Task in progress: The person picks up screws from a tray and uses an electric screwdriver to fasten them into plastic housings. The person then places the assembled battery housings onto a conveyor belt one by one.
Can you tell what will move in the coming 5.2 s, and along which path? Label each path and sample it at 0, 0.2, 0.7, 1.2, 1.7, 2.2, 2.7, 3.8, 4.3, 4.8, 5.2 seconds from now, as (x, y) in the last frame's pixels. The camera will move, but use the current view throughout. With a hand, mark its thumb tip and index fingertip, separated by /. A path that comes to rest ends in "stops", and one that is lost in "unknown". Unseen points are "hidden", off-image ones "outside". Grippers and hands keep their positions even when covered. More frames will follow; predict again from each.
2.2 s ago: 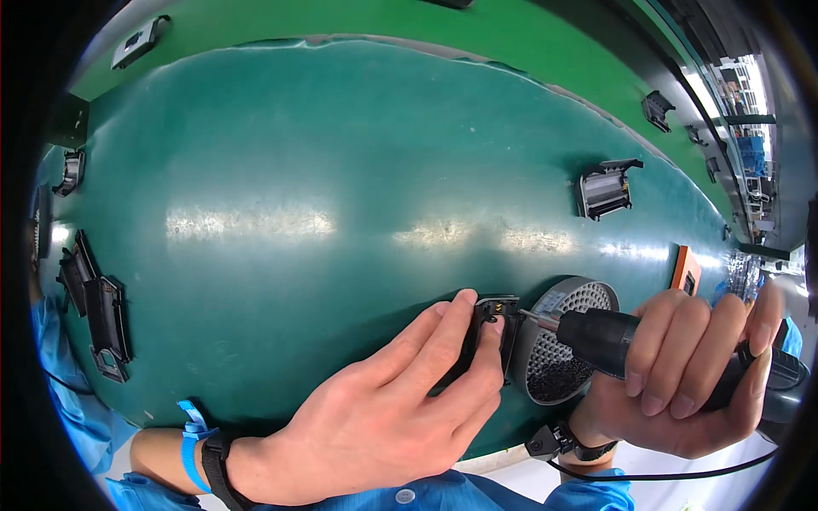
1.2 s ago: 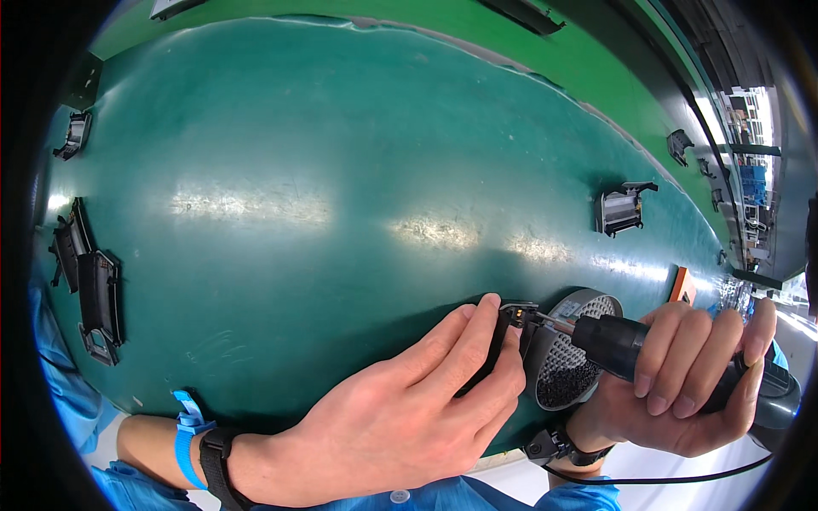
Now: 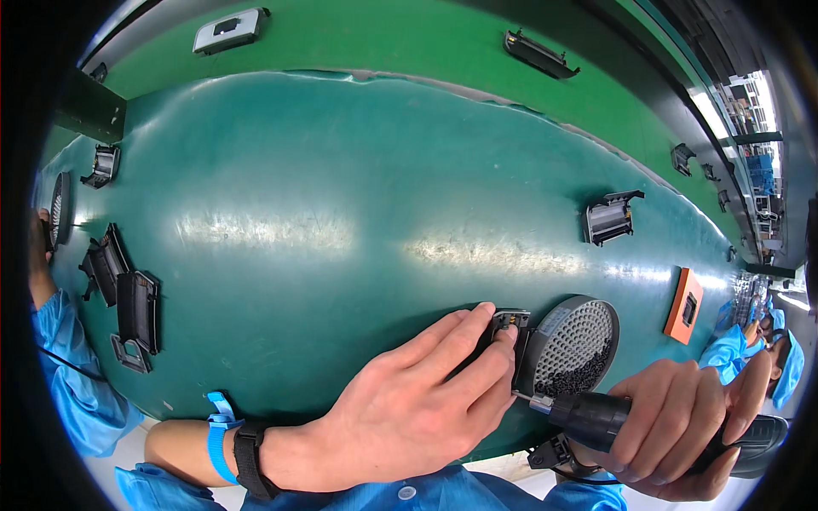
black electric screwdriver: (652, 431) (651, 427) (658, 410) (650, 385) (643, 371) (676, 359) (673, 375) (629, 423) (629, 421) (623, 430) (613, 435)
grey and black battery housing: (501, 347) (501, 347) (504, 347) (507, 347) (510, 348) (489, 348) (487, 334) (513, 330) stops
left hand: (483, 395)/(498, 362) (482, 394)/(500, 360) (482, 399)/(496, 361) (472, 391)/(489, 362) (477, 390)/(493, 360) (467, 386)/(490, 353) (462, 383)/(491, 342) (491, 356)/(496, 341) (490, 360)/(497, 342) (495, 361)/(503, 333) (497, 363)/(507, 330)
right hand: (725, 461)/(738, 410) (731, 454)/(738, 406) (742, 422)/(742, 377) (718, 433)/(730, 380) (729, 397)/(724, 344) (764, 364)/(754, 337) (726, 378)/(729, 339) (681, 471)/(710, 427) (684, 463)/(708, 420) (661, 496)/(692, 445) outside/(680, 461)

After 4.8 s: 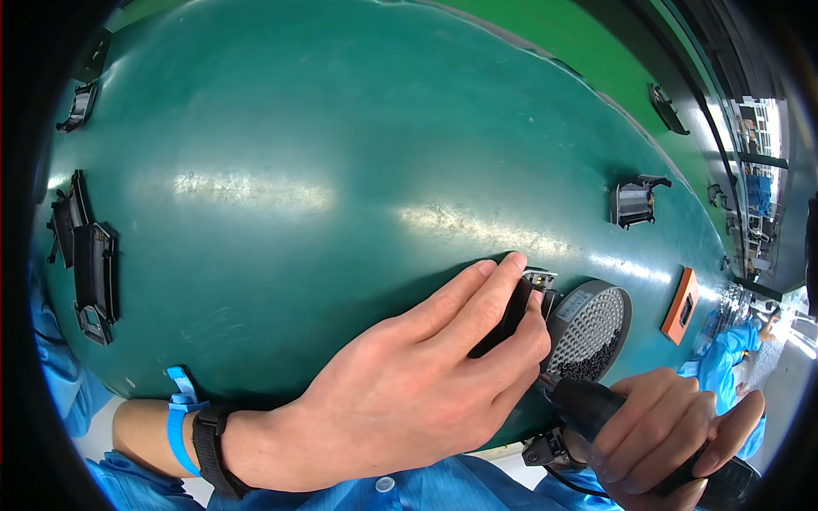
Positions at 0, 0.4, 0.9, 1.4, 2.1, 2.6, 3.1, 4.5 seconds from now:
black electric screwdriver: (645, 441) (638, 447) (695, 421) (705, 401) (719, 363) (709, 378) (711, 375) (681, 399)
grey and black battery housing: (524, 313) (523, 316) (493, 296) (491, 279) (491, 279) (491, 279) (510, 340) (515, 310)
grey and black battery housing: outside outside outside outside (316, 153) (295, 212) stops
left hand: (499, 348)/(511, 317) (501, 351)/(518, 314) (476, 368)/(516, 323) (463, 6)/outside (255, 170)/(283, 138) (302, 360)/(439, 305) (423, 395)/(489, 356) (430, 372)/(477, 337)
right hand: outside/(713, 461) outside/(704, 477) (693, 417)/(695, 378) (714, 390)/(707, 360) (760, 353)/(748, 350) (757, 365)/(745, 358) (768, 366)/(761, 353) (781, 404)/(767, 391)

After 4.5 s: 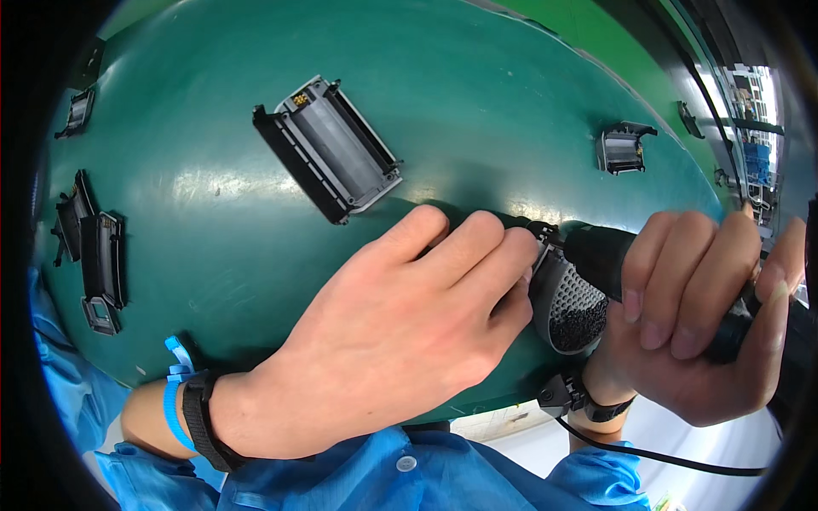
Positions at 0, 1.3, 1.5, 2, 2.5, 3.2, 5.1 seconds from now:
black electric screwdriver: (684, 291) (680, 282) (674, 283) (681, 278) (657, 334) (648, 322) (708, 292)
grey and black battery housing: (530, 255) (483, 238) (491, 240) (501, 239) (507, 232) (518, 235) hidden
grey and black battery housing: (329, 148) (329, 148) (329, 148) (329, 148) (329, 148) (329, 148) (471, 278)
left hand: (460, 318)/(499, 282) (439, 302)/(480, 246) (446, 297)/(483, 246) (455, 291)/(488, 238) (460, 288)/(497, 243) (484, 270)/(499, 251) (445, 325)/(479, 296)
right hand: (775, 287)/(756, 271) (761, 289)/(748, 252) (759, 291)/(747, 252) (768, 287)/(754, 244) (761, 360)/(763, 323) (770, 334)/(753, 293) (766, 278)/(756, 263)

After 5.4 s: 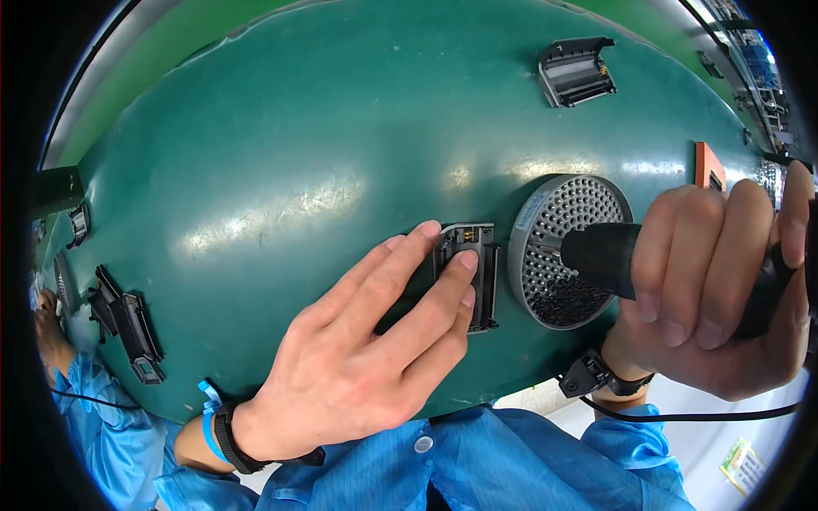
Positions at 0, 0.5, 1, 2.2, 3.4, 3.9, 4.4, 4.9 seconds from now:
black electric screwdriver: (690, 267) (672, 265) (662, 248) (688, 283) (670, 280) (666, 271) (659, 274) (683, 278)
grey and black battery housing: (461, 277) (469, 271) (479, 269) (465, 272) (474, 264) (476, 263) (477, 262) (468, 251)
left hand: (430, 328)/(448, 298) (435, 321)/(447, 299) (451, 318)/(449, 306) (433, 333)/(452, 297) (436, 323)/(450, 296) (438, 318)/(447, 299) (446, 318)/(451, 301) (442, 310)/(442, 297)
right hand: (800, 263)/(776, 248) (805, 241)/(782, 262) (802, 239)/(758, 253) (795, 275)/(781, 236) (797, 269)/(795, 207) (797, 257)/(793, 185) (789, 268)/(776, 195) (801, 317)/(796, 217)

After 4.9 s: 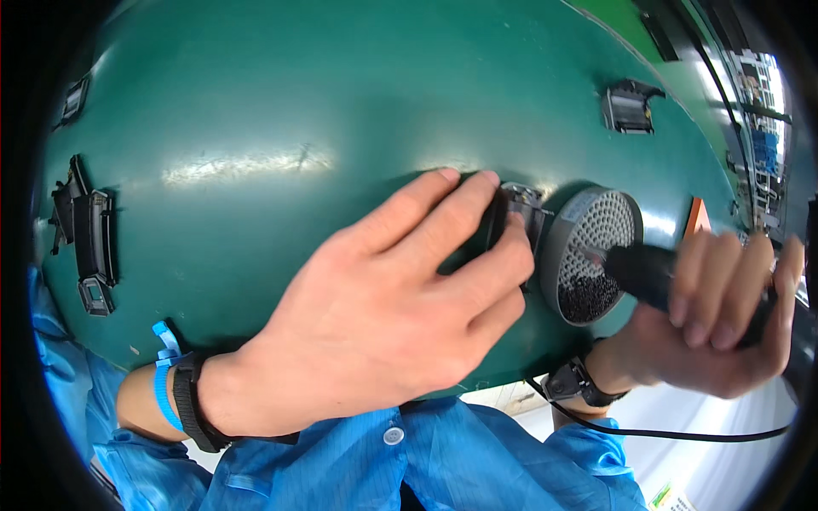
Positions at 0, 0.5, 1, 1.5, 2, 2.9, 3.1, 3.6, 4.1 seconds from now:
black electric screwdriver: (703, 291) (687, 341) (669, 326) (657, 358) (716, 300) (717, 302) (733, 307) (699, 236) (687, 237)
left hand: (473, 288)/(481, 274) (480, 283)/(487, 270) (481, 287)/(484, 277) (481, 290)/(491, 274) (462, 304)/(474, 291) (460, 303)/(486, 277) (464, 309)/(485, 283) (469, 306)/(484, 284) (474, 305)/(486, 286)
right hand: (782, 330)/(788, 258) (787, 371)/(800, 315) (770, 356)/(770, 293) (732, 385)/(720, 329) (791, 316)/(798, 259) (787, 300)/(783, 275) unknown

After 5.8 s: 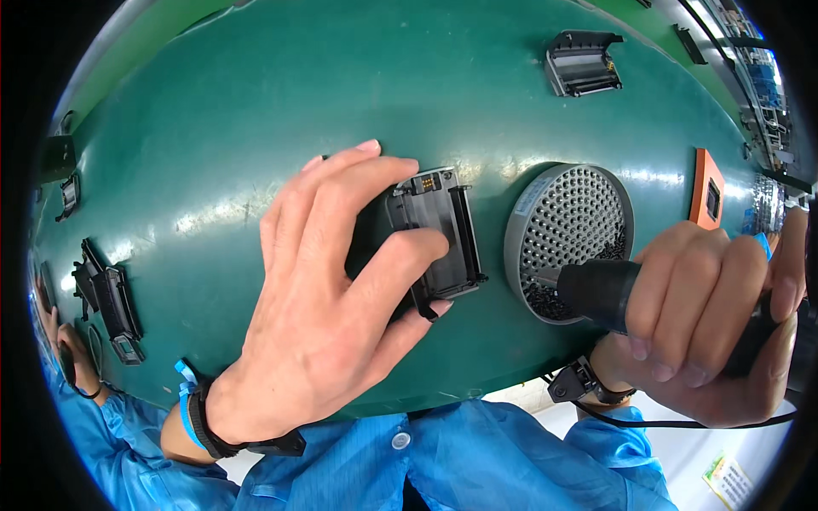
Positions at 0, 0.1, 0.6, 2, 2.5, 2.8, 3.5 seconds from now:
black electric screwdriver: (677, 313) (674, 308) (671, 318) (664, 331) (650, 334) (599, 369) (742, 359)
grey and black battery housing: (435, 239) (436, 238) (445, 238) (465, 216) (464, 216) (445, 219) (406, 25)
left hand: (406, 308)/(416, 251) (407, 308)/(416, 251) (422, 302)/(425, 248) (398, 260)/(423, 226) (400, 251)/(423, 223) (420, 281)/(426, 245) (435, 93)/(406, 42)
right hand: (774, 346)/(780, 296) (773, 350)/(781, 296) (769, 385)/(791, 293) (755, 397)/(758, 332) (756, 415)/(769, 334) (736, 435)/(765, 326) (757, 334)/(751, 327)

